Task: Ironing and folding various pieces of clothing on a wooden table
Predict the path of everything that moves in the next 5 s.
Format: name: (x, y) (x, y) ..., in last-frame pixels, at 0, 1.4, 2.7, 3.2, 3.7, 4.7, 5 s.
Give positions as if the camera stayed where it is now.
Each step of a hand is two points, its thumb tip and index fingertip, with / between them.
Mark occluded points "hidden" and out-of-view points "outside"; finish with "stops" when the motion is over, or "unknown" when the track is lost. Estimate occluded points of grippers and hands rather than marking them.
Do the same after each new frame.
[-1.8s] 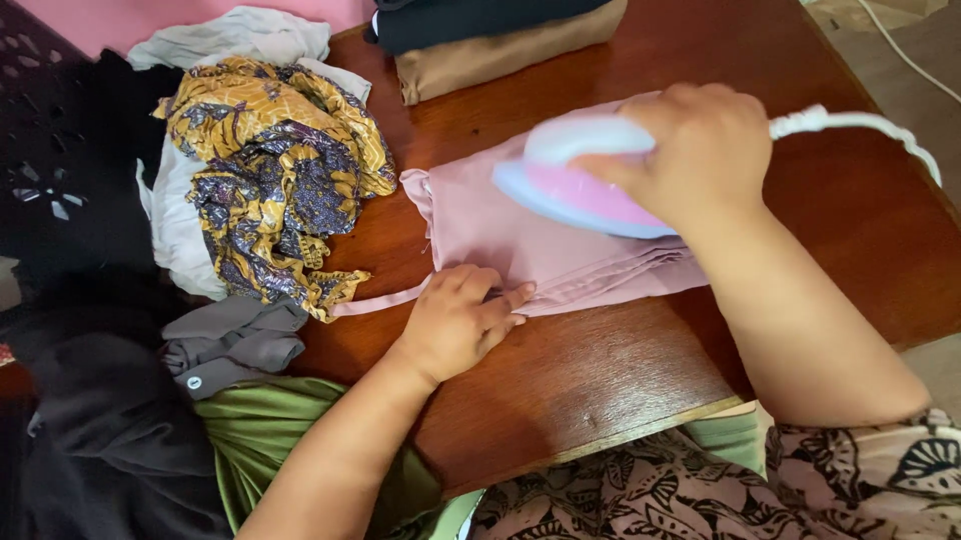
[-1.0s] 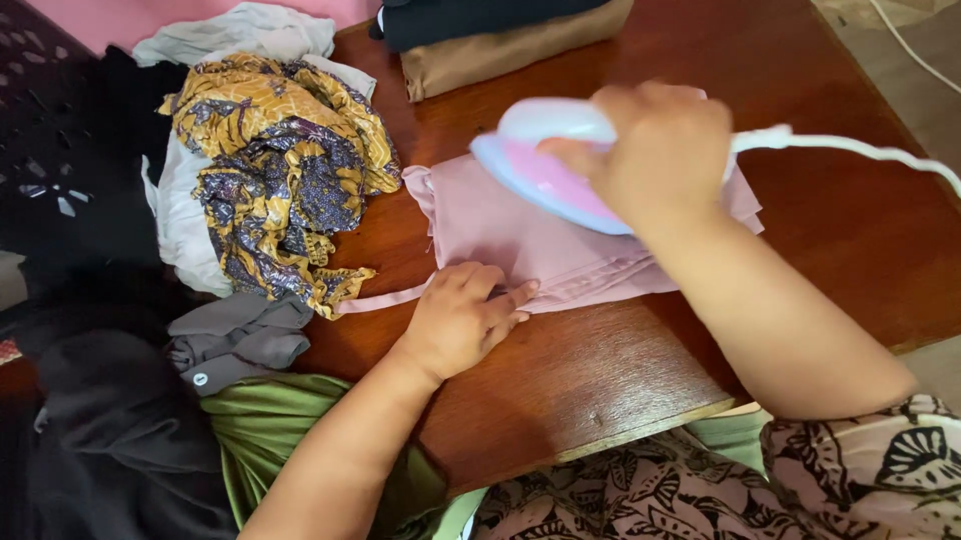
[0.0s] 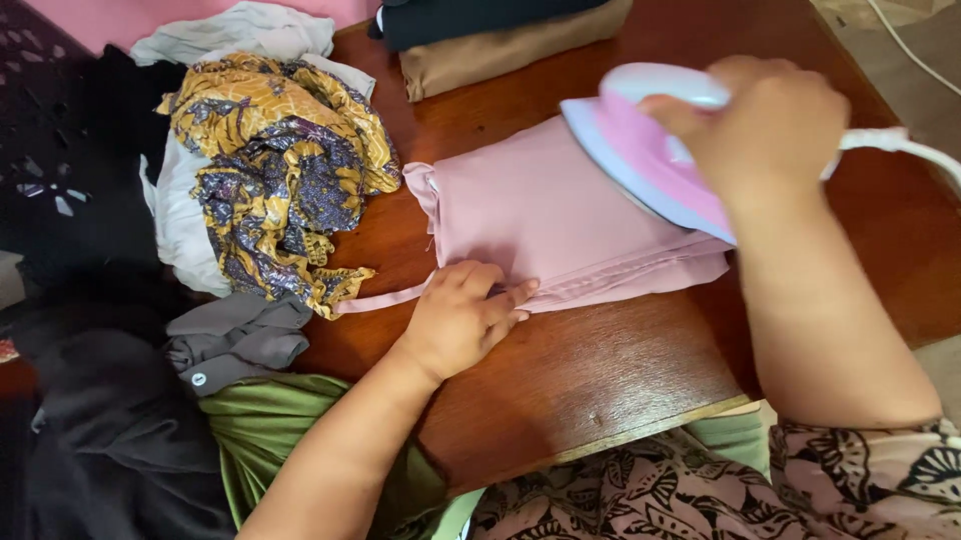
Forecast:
pink and white iron: (661, 153) (592, 174) (789, 50) (799, 56) stops
folded pink garment: (571, 213) (565, 238) (574, 201) (555, 199) (588, 316) (573, 237) (574, 237)
left hand: (522, 314)/(534, 286) (523, 317)/(530, 286) (504, 298)/(508, 278) (463, 276)/(466, 265) (389, 290)/(413, 260) (507, 349)/(483, 251) (470, 282)/(418, 259)
right hand: (648, 107)/(712, 94) (560, 150)/(611, 111) (864, 22)/(947, 20) (587, 276)/(544, 221) (731, 226)/(693, 189) (767, 59)/(901, 22) (809, 68)/(874, 35)

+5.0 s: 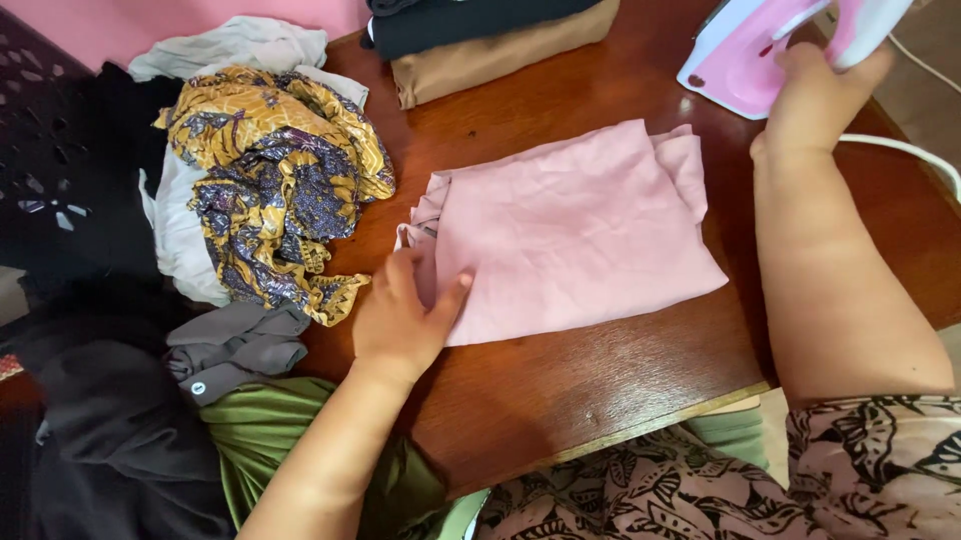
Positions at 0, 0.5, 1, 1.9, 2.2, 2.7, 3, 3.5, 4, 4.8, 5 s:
pink and white iron: (778, 45) (783, 41) (609, 242) (587, 186) (596, 223) (595, 225) (584, 182) (587, 204) (593, 217) (584, 182) (585, 194)
folded pink garment: (568, 233) (573, 229) (545, 215) (566, 254) (535, 226) (534, 225) (562, 254) (565, 269) (531, 224) (562, 252) (565, 260)
left hand: (466, 280)/(415, 260) (456, 266)/(434, 252) stops
right hand: (794, 59)/(856, 24) (794, 34)/(844, 22) (626, 209)/(616, 177) (600, 165)/(614, 134) (628, 183)/(616, 169) (610, 184)/(610, 176) (613, 165)/(615, 131) (608, 172)/(610, 146) (614, 175)/(604, 159) (612, 160)/(610, 127) (611, 166)/(609, 136)

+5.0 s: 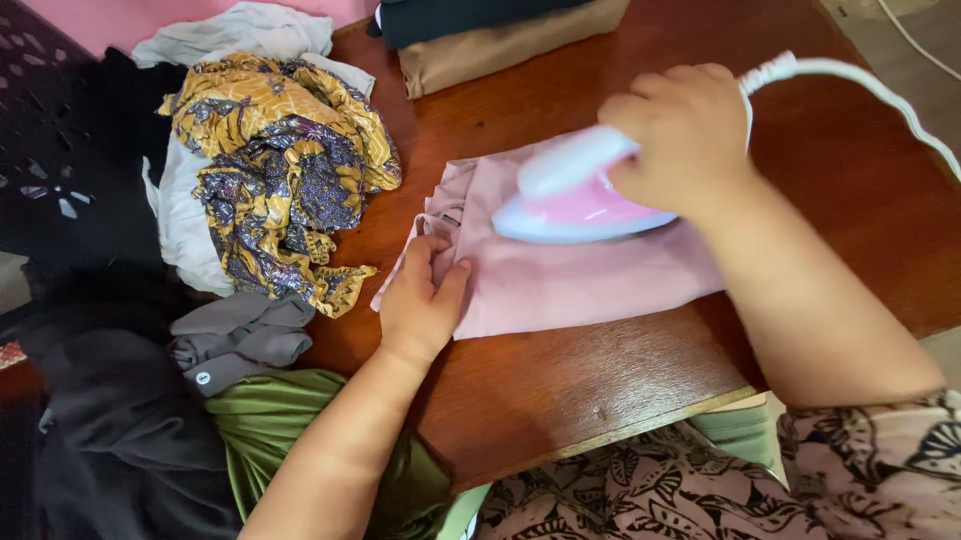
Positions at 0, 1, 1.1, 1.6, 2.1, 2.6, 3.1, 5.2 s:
pink and white iron: (598, 192) (595, 185) (597, 170) (596, 194) (616, 213) (781, 59) (799, 57) (829, 41)
folded pink garment: (574, 258) (571, 252) (570, 245) (572, 259) (541, 226) (588, 229) (587, 232) outside
left hand: (464, 265)/(444, 250) (464, 265)/(445, 251) (463, 265)/(445, 251) (465, 265)/(445, 251) (467, 265)/(448, 247) (470, 256)/(429, 242) (481, 259)/(452, 260) (380, 220)/(332, 205)
right hand: (622, 164)/(622, 133) (625, 161)/(625, 128) (632, 147)/(628, 117) (629, 165)/(620, 131) (636, 168)/(625, 154) (815, 38)/(855, 24) (850, 47)/(894, 23) unknown

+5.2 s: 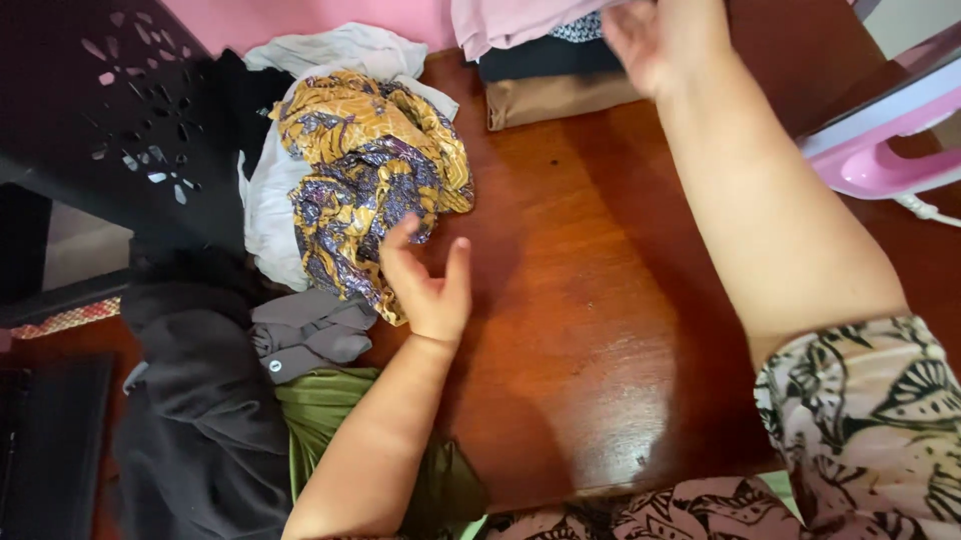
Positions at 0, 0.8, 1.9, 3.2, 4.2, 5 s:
yellow and purple batik garment: (372, 180) (493, 232) (628, 193) (602, 232) (639, 292) (645, 274)
left hand: (455, 240)/(413, 221) (574, 319)/(577, 307) (444, 248)/(421, 251) (394, 218)/(391, 234) (415, 274)/(413, 278) (425, 322)/(420, 261)

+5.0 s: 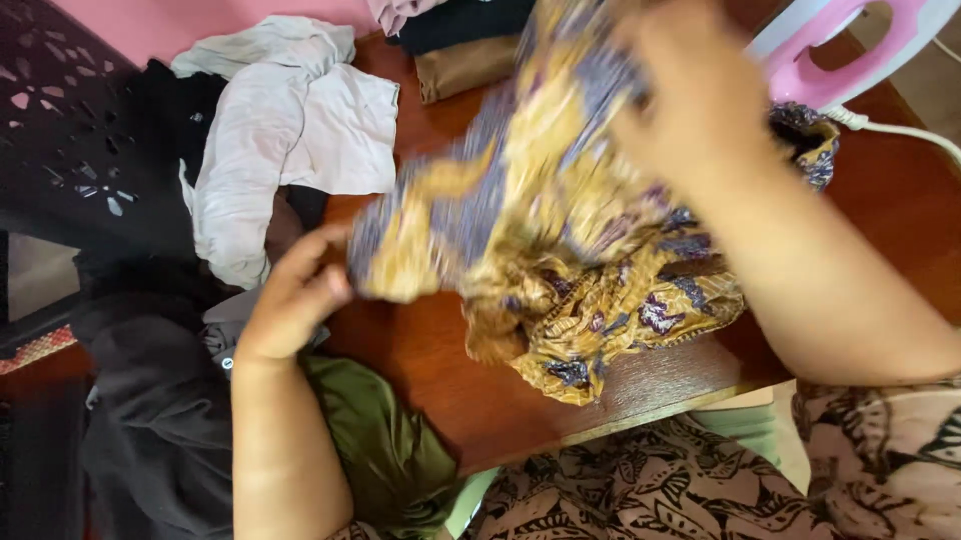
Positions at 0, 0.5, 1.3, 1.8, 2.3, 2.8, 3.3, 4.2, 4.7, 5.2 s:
yellow and purple batik garment: (578, 218) (522, 241) (616, 184) (588, 287) (598, 290) (587, 308) (595, 311) (609, 316) (609, 255) (596, 268)
left hand: (370, 295)/(359, 237) (329, 226)/(334, 204) (485, 354)/(507, 289) (434, 276)/(411, 264) (367, 244)/(352, 237) (335, 217)/(344, 211) (322, 206)/(284, 179) (395, 262)/(358, 244) (180, 249)/(181, 225) (286, 199)/(243, 170)
right hand: (629, 106)/(605, 54) (805, 27)/outside (644, 312)/(617, 293) (602, 299)/(586, 263) (653, 285)/(665, 228) (624, 162)/(619, 157) unknown

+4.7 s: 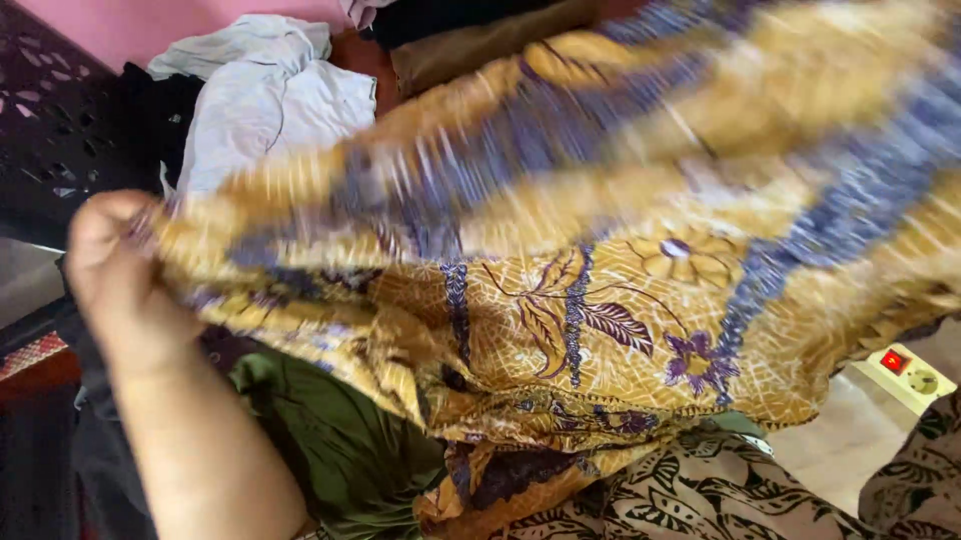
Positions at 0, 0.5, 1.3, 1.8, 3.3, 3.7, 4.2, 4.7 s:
yellow and purple batik garment: (586, 240) (575, 254) (595, 271) (597, 271) (547, 255) (562, 296) (573, 313) (554, 269)
left hand: (162, 248)/(162, 225) (268, 198)/(223, 171) (435, 257)/(416, 222) (434, 249)/(392, 176) (253, 273)/(246, 241) (425, 222)/(420, 194) (455, 241)/(424, 254) (286, 182)/(273, 187)

